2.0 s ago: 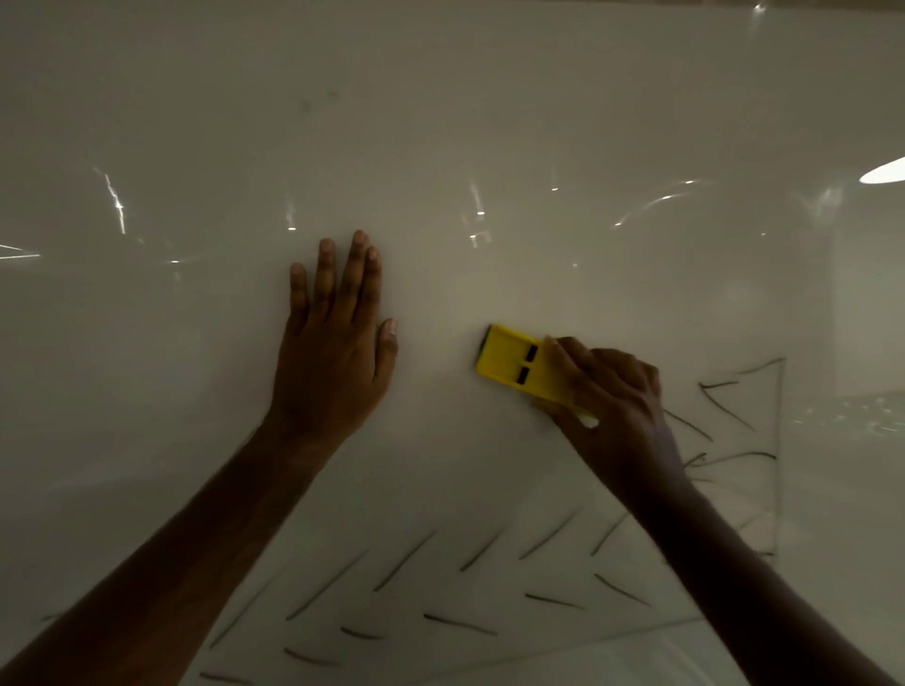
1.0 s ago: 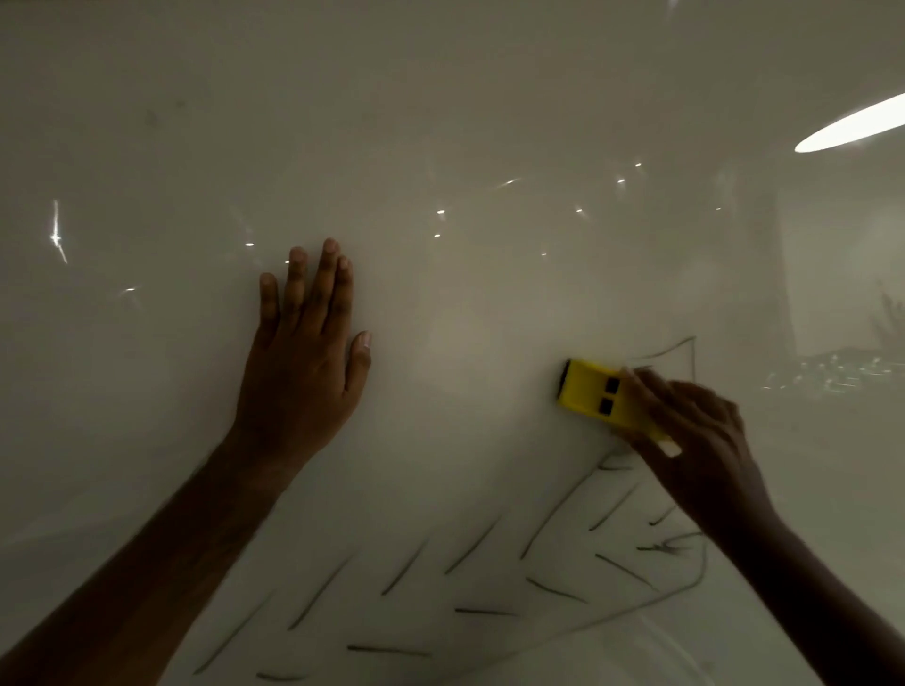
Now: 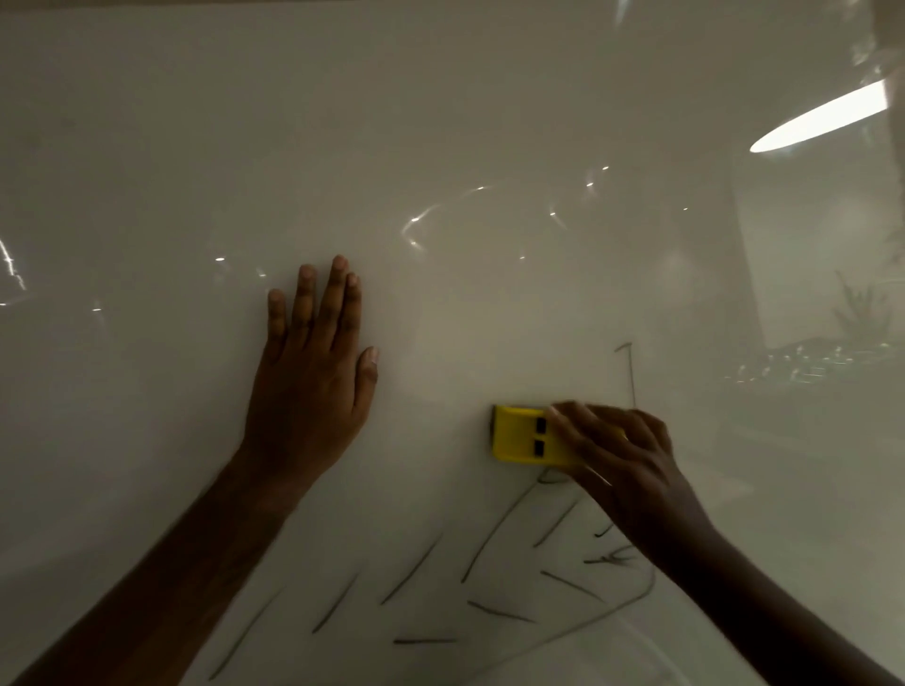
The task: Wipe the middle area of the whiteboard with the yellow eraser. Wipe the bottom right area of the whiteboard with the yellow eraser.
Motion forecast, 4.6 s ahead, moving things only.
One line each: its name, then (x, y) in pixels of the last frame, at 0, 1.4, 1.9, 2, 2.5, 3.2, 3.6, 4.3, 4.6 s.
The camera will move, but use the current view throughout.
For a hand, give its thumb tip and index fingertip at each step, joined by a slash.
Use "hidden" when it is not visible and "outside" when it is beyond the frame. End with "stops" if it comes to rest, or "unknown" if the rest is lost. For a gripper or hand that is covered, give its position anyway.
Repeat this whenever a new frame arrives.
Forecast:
yellow whiteboard eraser: (549, 437) (658, 464) (653, 531) (675, 484) (588, 556) (535, 509) (439, 623) (386, 633) (280, 554)
left hand: (364, 343)/(341, 274) (377, 348)/(357, 282) (381, 352)/(362, 286) (381, 353)/(362, 286) (383, 357)/(366, 290) (383, 359)/(369, 294) (327, 383)/(307, 312) (162, 429)/(132, 357) (128, 445)/(103, 369)
right hand: (567, 466)/(556, 411) (656, 497)/(672, 437) (660, 549)/(671, 493) (669, 510)/(693, 460) (602, 570)/(595, 514) (551, 532)/(538, 479) (470, 627)/(436, 594) (420, 631)/(383, 589) (301, 571)/(284, 518)

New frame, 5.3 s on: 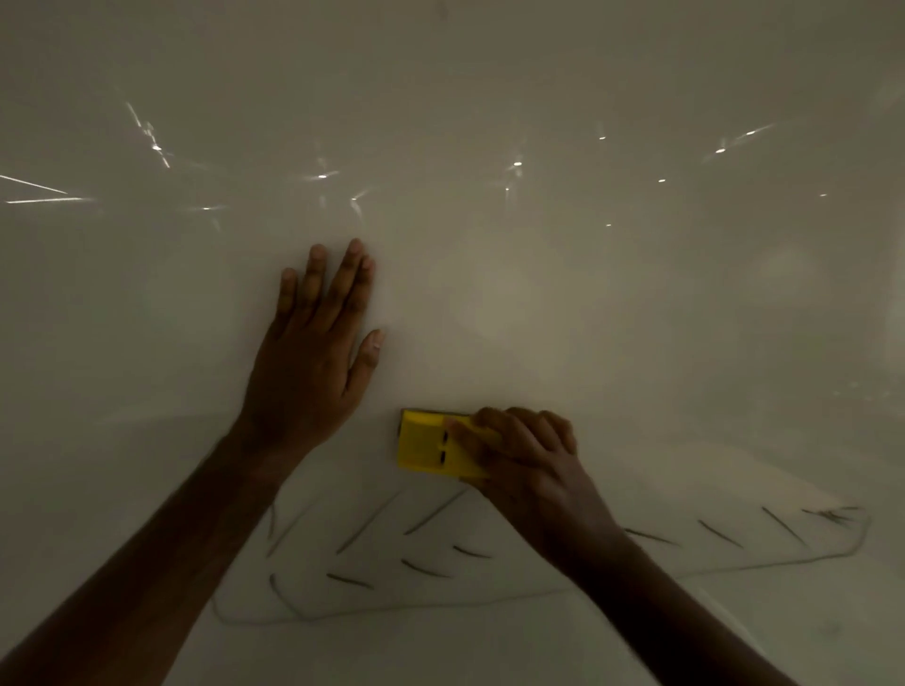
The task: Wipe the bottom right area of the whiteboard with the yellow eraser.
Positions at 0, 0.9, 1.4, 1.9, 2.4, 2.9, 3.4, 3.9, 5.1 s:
yellow whiteboard eraser: (455, 446) (432, 522) (335, 565) (257, 530) (215, 522) (219, 531) (294, 566) (363, 618) (482, 618)
left hand: (371, 328)/(352, 260) (209, 345)/(178, 271) (180, 362)/(150, 288) (162, 379)/(133, 307) (147, 392)/(123, 324) (146, 397)/(120, 331) (147, 412)/(105, 351) (156, 427)/(108, 369) (346, 411)/(318, 348)
right hand: (472, 475)/(459, 429) (451, 540)/(426, 497) (373, 569)/(338, 537) (280, 544)/(253, 503) (234, 545)/(208, 502) (242, 543)/(216, 499) (315, 570)/(285, 535) (396, 615)/(357, 596) (512, 618)/(481, 597)

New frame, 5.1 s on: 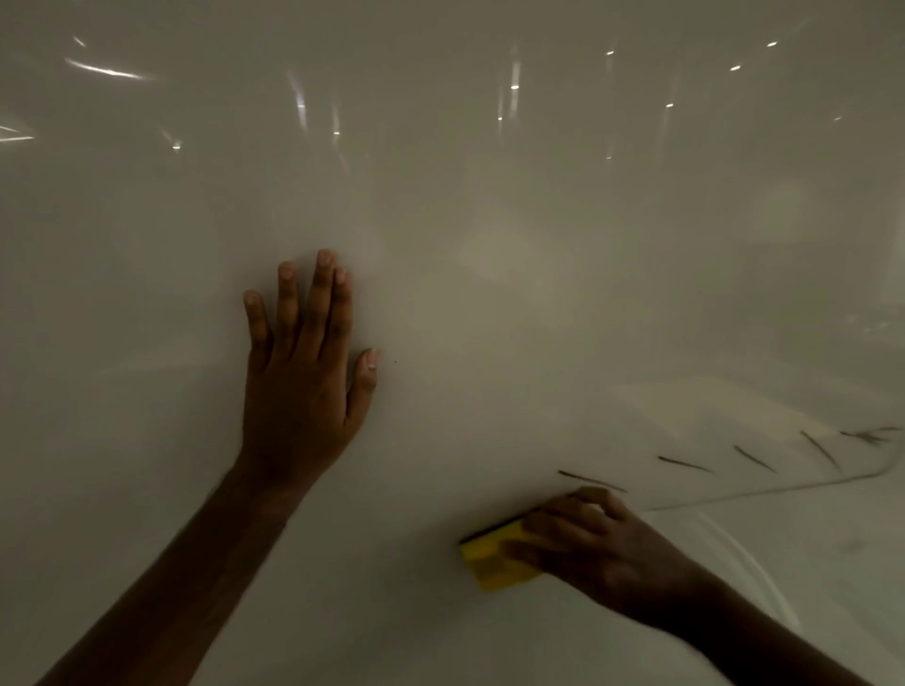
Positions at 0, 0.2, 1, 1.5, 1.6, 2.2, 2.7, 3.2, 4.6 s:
yellow whiteboard eraser: (515, 549) (559, 441) (616, 437) (714, 420) (694, 404) (783, 407) (828, 465) (790, 485) outside
left hand: (362, 343)/(326, 271) (407, 323)/(378, 246) (497, 310)/(478, 233) (523, 311)/(498, 236) (530, 311)/(503, 236) (571, 310)/(550, 234) (608, 315)/(599, 236) (636, 315)/(631, 236) (678, 329)/(673, 248)
right hand: (544, 547)/(513, 529) (581, 451)/(565, 410) (635, 455)/(622, 416) (724, 434)/(716, 391) (708, 419)/(704, 375) (801, 423)/(797, 379) (851, 470)/(837, 430) (813, 501)/(796, 463) (895, 471)/outside

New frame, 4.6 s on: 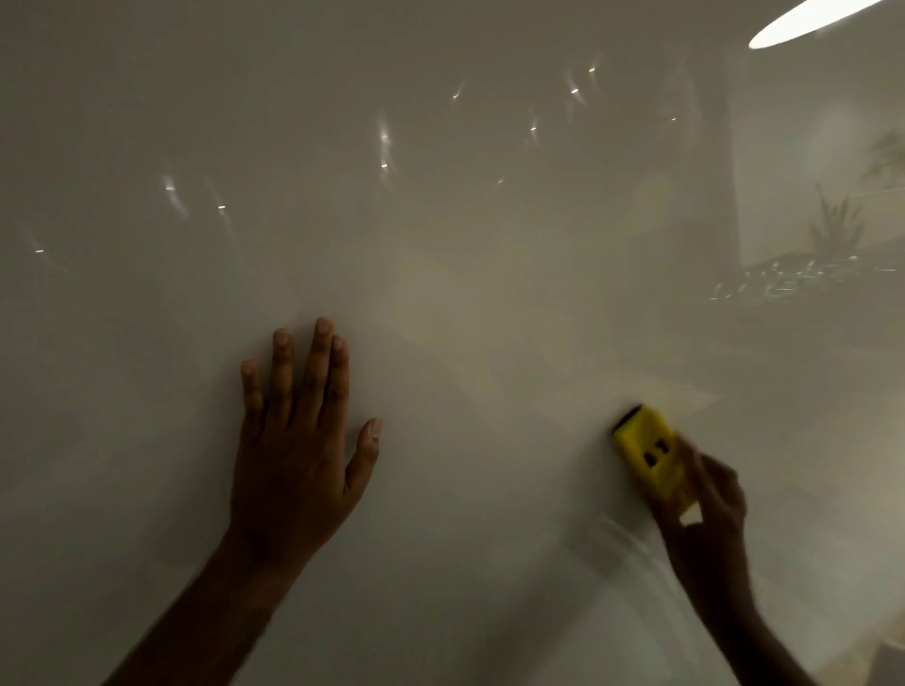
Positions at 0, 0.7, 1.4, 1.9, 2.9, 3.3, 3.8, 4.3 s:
yellow whiteboard eraser: (659, 458) (705, 467) (617, 361) (107, 212) (445, 377) outside outside outside
left hand: (366, 411)/(323, 335) (372, 411)/(325, 336) (186, 473)/(105, 394) outside outside outside outside outside
right hand: (647, 482)/(678, 440) (679, 488)/(725, 449) (590, 368)/(631, 350) (73, 277)/(122, 190) (435, 443)/(457, 379) outside outside outside

